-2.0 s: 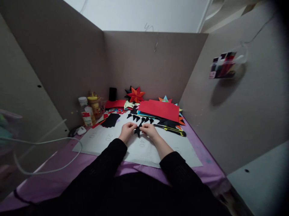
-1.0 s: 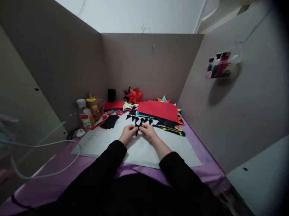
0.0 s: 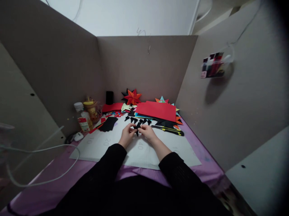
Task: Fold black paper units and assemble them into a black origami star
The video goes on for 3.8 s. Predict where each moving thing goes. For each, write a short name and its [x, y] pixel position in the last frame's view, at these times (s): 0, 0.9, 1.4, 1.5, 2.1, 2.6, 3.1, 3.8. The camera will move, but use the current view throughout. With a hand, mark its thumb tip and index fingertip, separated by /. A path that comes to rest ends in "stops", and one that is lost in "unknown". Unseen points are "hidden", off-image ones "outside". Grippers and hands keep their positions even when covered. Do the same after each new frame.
left hand: [137, 130]/[136, 126] [134, 128]/[134, 129] [134, 127]/[134, 128] [134, 128]/[134, 127] [135, 129]/[135, 128] [135, 129]/[135, 127] [134, 128]/[133, 132] [135, 127]/[134, 130]

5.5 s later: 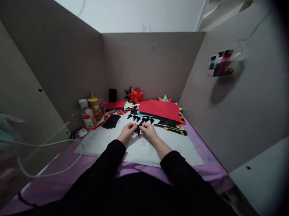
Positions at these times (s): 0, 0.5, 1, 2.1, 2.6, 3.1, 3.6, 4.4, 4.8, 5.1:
partly assembled black origami star: [138, 129] [137, 130] [138, 128] [144, 121] [144, 120] [141, 125] [139, 127] stops
folded black paper unit: [130, 116] [130, 116] [130, 116] [130, 116] [128, 110] [135, 127] stops
left hand: [138, 125]/[136, 128] [139, 128]/[135, 132] [139, 129]/[137, 126] [130, 113]/[129, 113] [132, 110]/[129, 110] [136, 124]/[135, 127] [136, 125]/[135, 121] [137, 127]/[136, 122] stops
right hand: [140, 127]/[142, 130] [140, 126]/[141, 129] [139, 128]/[140, 129] [147, 121]/[147, 124] [147, 121]/[147, 124] [144, 125]/[144, 126] [143, 126]/[142, 128] [143, 128]/[143, 129] stops

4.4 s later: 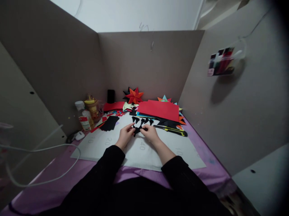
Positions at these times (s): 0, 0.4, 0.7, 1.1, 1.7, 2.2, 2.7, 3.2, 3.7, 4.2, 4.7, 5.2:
left hand: [135, 129]/[135, 123] [136, 129]/[136, 123] [137, 129]/[135, 123] [137, 129]/[135, 131] stops

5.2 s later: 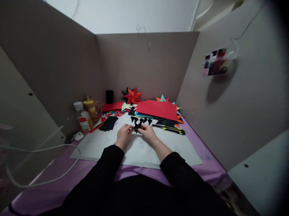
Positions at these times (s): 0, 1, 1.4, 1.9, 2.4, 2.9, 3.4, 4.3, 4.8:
partly assembled black origami star: [138, 127] [136, 128] [137, 127] [138, 128] [137, 128] [136, 130] [137, 130] [136, 128] [145, 121]
left hand: [133, 129]/[134, 128] [133, 128]/[134, 127] [134, 128]/[135, 127] [135, 130]/[135, 129] [134, 127]/[133, 126] [134, 128]/[132, 130] [137, 128]/[135, 131] [135, 128]/[134, 127] [131, 116]/[130, 115]
right hand: [138, 129]/[139, 131] [137, 130]/[140, 132] [137, 130]/[136, 129] [138, 130]/[136, 130] [135, 130]/[135, 131] [137, 128]/[139, 130] [136, 128]/[138, 132] [138, 129]/[140, 131] [149, 121]/[151, 125]

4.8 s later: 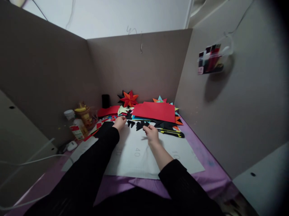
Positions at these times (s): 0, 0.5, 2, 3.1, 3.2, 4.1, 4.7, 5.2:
partly assembled black origami star: [140, 126] [139, 125] [134, 134] stops
folded black paper unit: [129, 123] [128, 121] [130, 134] [130, 135] [130, 135] [130, 136] [130, 134] hidden
left hand: [127, 120]/[126, 120] [132, 114]/[127, 115] [130, 133]/[129, 135] [130, 132]/[129, 134] [130, 132]/[129, 134] [130, 132]/[128, 133] [130, 133]/[129, 131] [131, 134]/[130, 132]
right hand: [145, 126]/[147, 130] [144, 126]/[145, 130] [137, 133]/[139, 136] [135, 134]/[137, 136] [135, 134]/[137, 136] [132, 136]/[133, 134] [133, 136]/[135, 136] [134, 135]/[135, 136]

